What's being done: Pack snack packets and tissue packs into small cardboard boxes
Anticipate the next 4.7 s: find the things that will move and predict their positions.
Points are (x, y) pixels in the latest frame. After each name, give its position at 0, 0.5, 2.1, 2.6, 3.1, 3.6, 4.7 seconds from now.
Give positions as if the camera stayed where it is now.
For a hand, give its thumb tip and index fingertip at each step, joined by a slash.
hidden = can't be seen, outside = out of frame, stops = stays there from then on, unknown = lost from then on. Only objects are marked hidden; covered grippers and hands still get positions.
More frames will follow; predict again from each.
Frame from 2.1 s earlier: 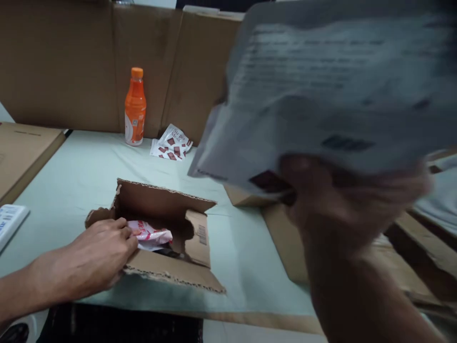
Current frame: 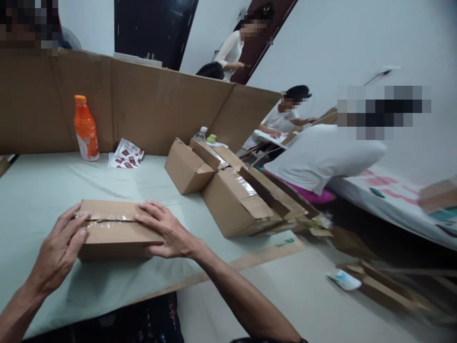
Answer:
small taped cardboard box: (114, 230) (214, 208) (210, 206) (210, 206) (210, 206) (208, 209) (106, 243)
left hand: (84, 229)/(90, 213) (145, 252)/(151, 233) (63, 273)/(62, 253) (68, 264)/(62, 248) (63, 257)/(58, 245) (64, 259)/(59, 245) (75, 275)/(61, 213)
right hand: (147, 250)/(134, 219) (218, 222)/(232, 206) (156, 276)/(149, 261) (152, 269)/(148, 257) (160, 276)/(151, 266) (227, 214)/(238, 198) (117, 253)/(102, 248)

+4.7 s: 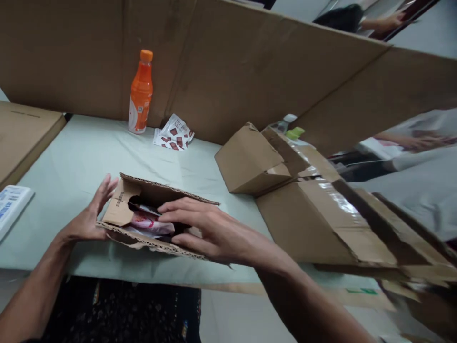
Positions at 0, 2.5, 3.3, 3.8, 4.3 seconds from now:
small taped cardboard box: (154, 219) (44, 85) stops
small cardboard box: (248, 160) (245, 153) (183, 236) (167, 213) (145, 205)
red coffee snack packet: hidden hidden (166, 235) (348, 126) (152, 159)
left hand: (120, 239)/(110, 177) (96, 146)/(65, 116) (140, 255)/(129, 189) (127, 236)/(121, 179) (112, 237)/(98, 181)
right hand: (172, 236)/(154, 224) (257, 154)/(256, 156) (187, 239)/(178, 231) (300, 154)/(303, 155) (191, 138)/(190, 137)

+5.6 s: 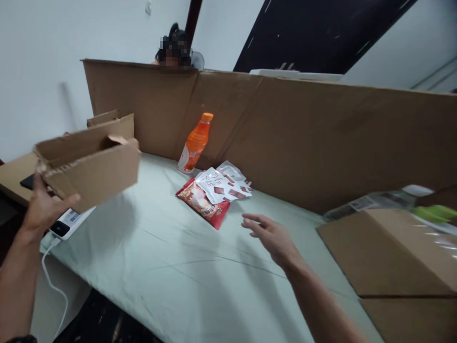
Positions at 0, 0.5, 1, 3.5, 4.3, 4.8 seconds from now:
small cardboard box: (89, 170) hidden hidden (83, 155) stops
small cardboard box with shiny tape: (414, 322) (414, 322) outside (144, 173) (138, 140) (138, 140)
small cardboard box with torn flaps: (389, 252) (389, 252) (389, 252) (389, 252) (389, 252) (439, 250)
right hand: (243, 220)/(242, 218) (267, 267)/(261, 263) outside (240, 228)/(238, 224) (236, 229)/(231, 222) (416, 253)/(423, 240)

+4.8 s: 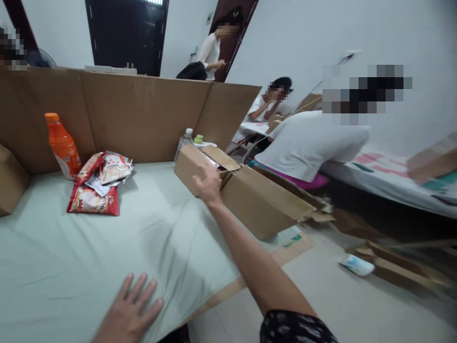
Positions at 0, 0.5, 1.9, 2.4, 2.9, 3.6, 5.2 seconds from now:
small cardboard box with torn flaps: (196, 170) (187, 178) hidden hidden outside hidden outside
long cardboard box: (264, 202) (264, 202) (264, 202) (264, 202) (264, 202) (255, 200) (155, 282)
bunch of red and white snack packets: hidden hidden (184, 185) (132, 214) (130, 205) stops
left hand: outside/(165, 304) (131, 319)/(141, 288) unknown
right hand: (191, 176)/(191, 168) (191, 174)/(187, 171) (186, 212)/(183, 213) (139, 201)/(142, 205) (153, 230)/(155, 214) (260, 191)/(273, 174) (193, 180)/(189, 175)

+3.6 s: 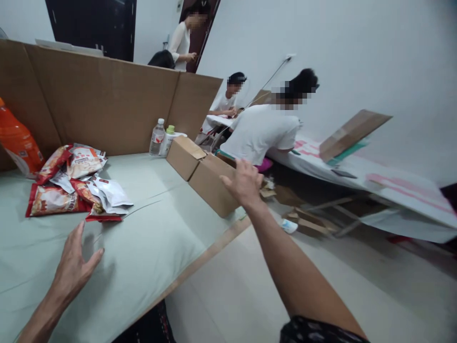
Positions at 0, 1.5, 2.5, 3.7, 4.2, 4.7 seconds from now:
long cardboard box: (218, 185) (131, 274) outside outside stops
small brown cardboard box: (186, 156) (186, 156) (186, 156) (186, 156) (185, 157) (202, 225)
colourful noodle snack packet: hidden (157, 157) (122, 179) stops
left hand: (99, 244)/(84, 221) outside/(38, 282) outside (34, 222)/(20, 213) unknown
right hand: (220, 177)/(230, 161) (156, 171)/(154, 166) (157, 198)/(154, 197) (173, 170)/(175, 163) (192, 148)/(195, 146) (241, 244)/(234, 243)

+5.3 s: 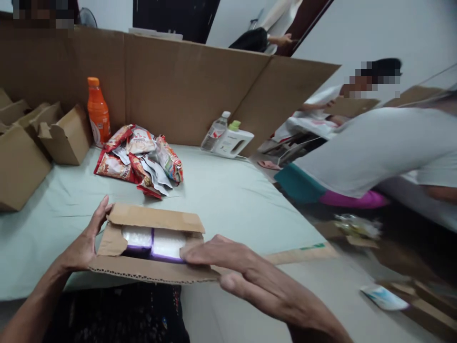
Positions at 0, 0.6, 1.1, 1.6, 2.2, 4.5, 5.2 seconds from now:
small brown cardboard box: (154, 244) (154, 239) (154, 234) (139, 229) (133, 237) hidden (116, 217)
purple and white tissue pack: (169, 245) (166, 240) (166, 236) (220, 189) (183, 188) stops
purple and white tissue pack: (137, 239) (137, 239) (137, 239) (137, 239) (123, 232) (198, 199) (198, 199)
left hand: (115, 260)/(102, 196) (118, 265)/(108, 201) (119, 263)/(120, 205) (96, 262)/(99, 205) (102, 251)/(103, 207) unknown
right hand: (208, 280)/(181, 258) (173, 256)/(162, 228) (177, 246)/(171, 236) (225, 188)/(224, 179) (124, 253)/(120, 223) (196, 205)/(197, 182) (231, 245)/(225, 247)

